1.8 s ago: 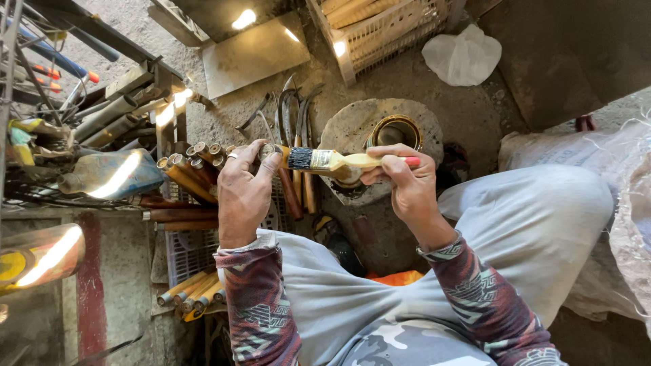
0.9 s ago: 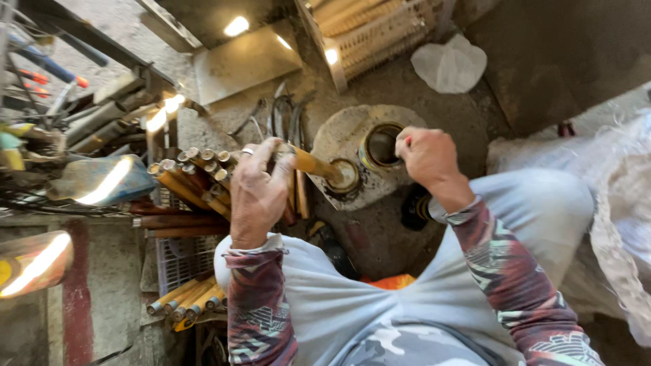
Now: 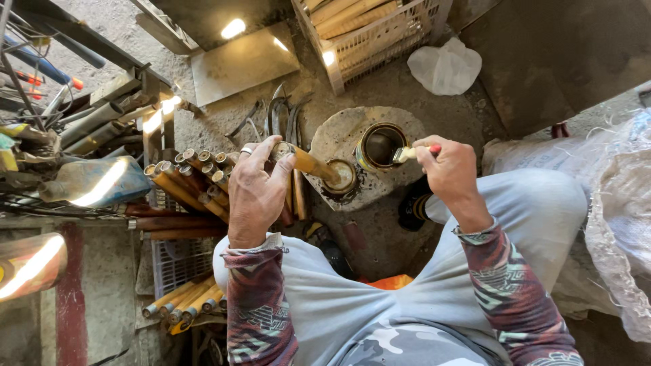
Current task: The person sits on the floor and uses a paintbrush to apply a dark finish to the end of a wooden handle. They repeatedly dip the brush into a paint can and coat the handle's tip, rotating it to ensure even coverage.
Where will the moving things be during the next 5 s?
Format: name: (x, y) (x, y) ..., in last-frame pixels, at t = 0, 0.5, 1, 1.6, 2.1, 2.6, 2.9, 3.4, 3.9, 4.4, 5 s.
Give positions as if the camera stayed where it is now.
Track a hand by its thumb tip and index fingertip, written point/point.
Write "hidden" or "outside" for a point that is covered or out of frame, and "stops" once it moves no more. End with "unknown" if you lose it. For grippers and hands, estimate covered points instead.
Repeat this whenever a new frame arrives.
paintbrush with red-tipped handle: (412, 153) (416, 170) (357, 170) (353, 160) (369, 167) (364, 168) (363, 169) (369, 166) (370, 180) (368, 173) (370, 170)
left hand: (290, 157)/(278, 137) (285, 159)/(277, 135) (281, 159)/(275, 134) (277, 163)/(272, 138) (280, 164)/(267, 143) (282, 165)/(269, 146) (285, 168)/(273, 147) (284, 171)/(278, 144) (287, 168)/(275, 144) (300, 163)/(279, 152) (305, 156)/(284, 148)
right hand: (419, 146)/(414, 146) (443, 171)/(431, 165) (388, 172)/(374, 166) (385, 159)/(368, 156) (399, 166)/(384, 160) (396, 166)/(381, 160) (394, 164)/(379, 159) (402, 163)/(386, 158) (390, 173)/(379, 170) (401, 171)/(386, 166) (400, 173)/(387, 168)

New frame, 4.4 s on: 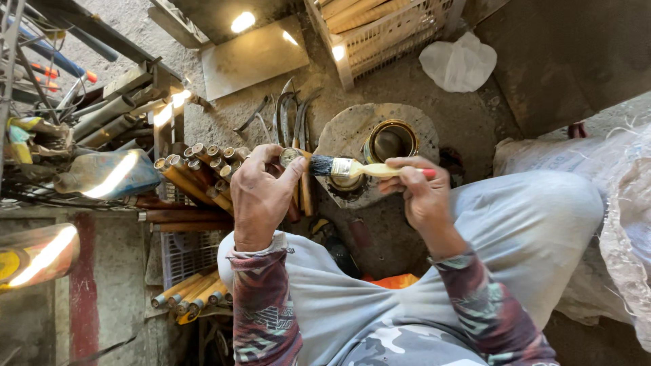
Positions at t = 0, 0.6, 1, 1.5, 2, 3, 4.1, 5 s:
paintbrush with red-tipped handle: (371, 170) (373, 167) (371, 178) (373, 172) (373, 181) (354, 173) (369, 183) (372, 162)
left hand: (302, 159)/(281, 148) (308, 153)/(287, 145) (306, 148)/(282, 144) (309, 150)/(294, 142) (307, 172)/(296, 141) (314, 155)/(295, 142) (317, 158)/(297, 145) (310, 165)/(290, 142)
right hand: (404, 168)/(390, 163) (404, 170)/(390, 164) (395, 178)/(384, 173) (408, 180)/(394, 172) (389, 180)/(382, 175) (361, 187)/(355, 178) (385, 184)/(379, 178) (427, 171)/(413, 158)

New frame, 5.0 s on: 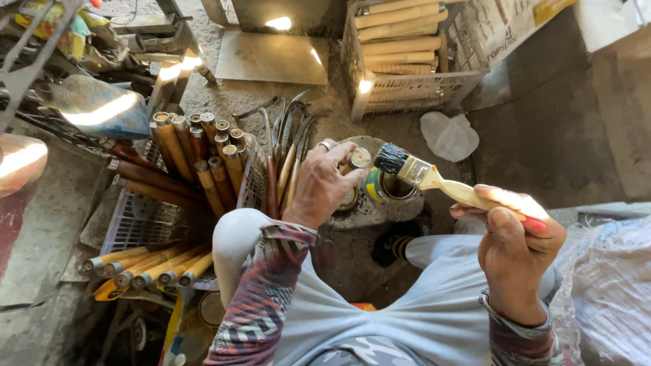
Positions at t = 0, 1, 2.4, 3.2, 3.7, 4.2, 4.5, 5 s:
paintbrush with red-tipped handle: (449, 187) (420, 176) (410, 177) (416, 169) (414, 163) (408, 161) (408, 167) (422, 164)
right hand: (501, 208)/(487, 195) (460, 186)/(449, 172) (438, 192)/(429, 176) (449, 178)/(437, 166) (445, 168)/(432, 156) (438, 174)/(427, 161) (439, 178)/(429, 165) (448, 171)/(435, 160)

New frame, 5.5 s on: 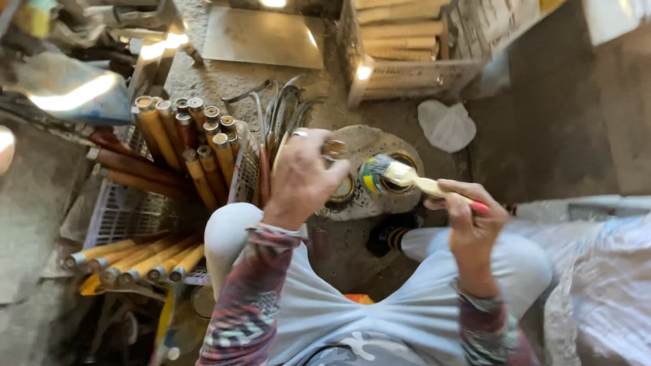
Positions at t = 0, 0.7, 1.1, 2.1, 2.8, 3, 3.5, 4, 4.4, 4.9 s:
paintbrush with red-tipped handle: (426, 186) (379, 200) (382, 195) (402, 173) (456, 195) (436, 201) (400, 192) (378, 199) (406, 196) (408, 197)
wooden handle with metal ferrule: (335, 158) (343, 160) (346, 158) (377, 160) (383, 171) (384, 174) (365, 167) stops
left hand: (342, 159)/(334, 146) (318, 151)/(298, 134) (319, 153)/(303, 132) (378, 168)/(375, 141) (360, 171)/(370, 145) (361, 175)/(370, 150) (349, 172)/(356, 146) stops
right hand: (456, 191)/(444, 181) (394, 208)/(387, 202) (395, 204)/(390, 195) (399, 170)/(402, 174) (479, 203)/(468, 194) (465, 211)/(453, 202) (432, 201)/(418, 192) (390, 205)/(384, 198) (435, 209)/(422, 199) (431, 207)/(421, 197)

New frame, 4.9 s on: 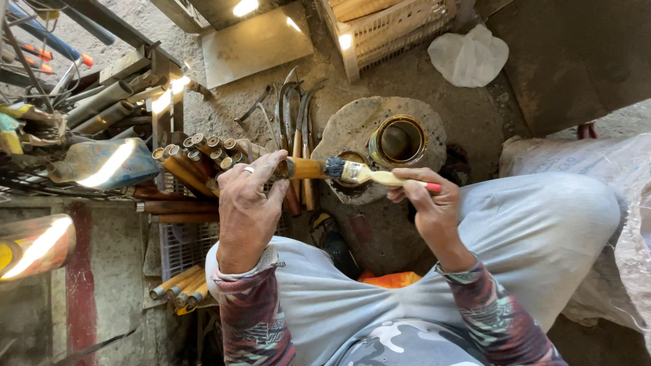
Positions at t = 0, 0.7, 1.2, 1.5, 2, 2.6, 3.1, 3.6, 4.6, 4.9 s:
paintbrush with red-tipped handle: (380, 177) (372, 184) (416, 182) (437, 156) (393, 141) (419, 146) (426, 157) (402, 174) (372, 175) (384, 172)
wooden handle with metal ferrule: (308, 169) (307, 170) (317, 171) (313, 171) (309, 165) (314, 167) (320, 172) (322, 171) (309, 170) (309, 171)
left hand: (285, 181)/(282, 153) (285, 183)/(285, 153) (288, 181)/(284, 152) (288, 180)/(281, 150) (298, 175)/(280, 152) (301, 172)/(291, 140) (307, 178)/(307, 152) (301, 181)/(300, 151) (289, 182)/(287, 149) (290, 184)/(293, 149)
right hand: (409, 180)/(396, 172) (402, 186)/(390, 179) (447, 185)/(434, 177) (465, 157)/(452, 149) (388, 142)/(398, 145) (417, 140)/(420, 139) (428, 161)/(424, 149) (444, 174)/(427, 167) (408, 173)/(394, 168) (428, 171)/(412, 165)

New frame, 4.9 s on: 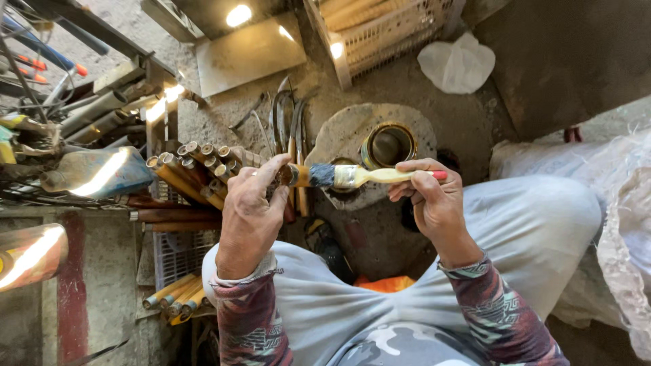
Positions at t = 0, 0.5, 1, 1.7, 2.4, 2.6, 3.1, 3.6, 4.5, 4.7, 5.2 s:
paintbrush with red-tipped handle: (375, 176) (372, 169) (382, 186) (375, 183) (375, 187) (367, 183) (368, 185) (366, 187) (388, 148) (382, 142) (409, 153)
wooden handle with metal ferrule: (302, 176) (302, 174) (312, 178) (308, 173) (317, 167) (319, 166) (315, 169) (311, 167) (308, 174) (309, 171) (314, 174)
left hand: (283, 188)/(286, 155) (283, 190)/(287, 153) (286, 184)/(286, 156) (294, 182)/(284, 157) (312, 158)/(288, 150) (323, 153)/(298, 147) (317, 154)/(301, 145) (319, 161)/(295, 145) (309, 178)/(293, 147) (304, 178)/(293, 148) (297, 181)/(293, 146)
right hand: (418, 174)/(402, 168) (414, 168)/(398, 163) (407, 186)/(396, 181) (403, 181)/(391, 176) (388, 189)/(382, 183) (374, 185)/(371, 178) (380, 187)/(373, 182) (394, 194)/(380, 184) (384, 144)/(389, 144) (378, 145)/(385, 145) (411, 148)/(411, 149)

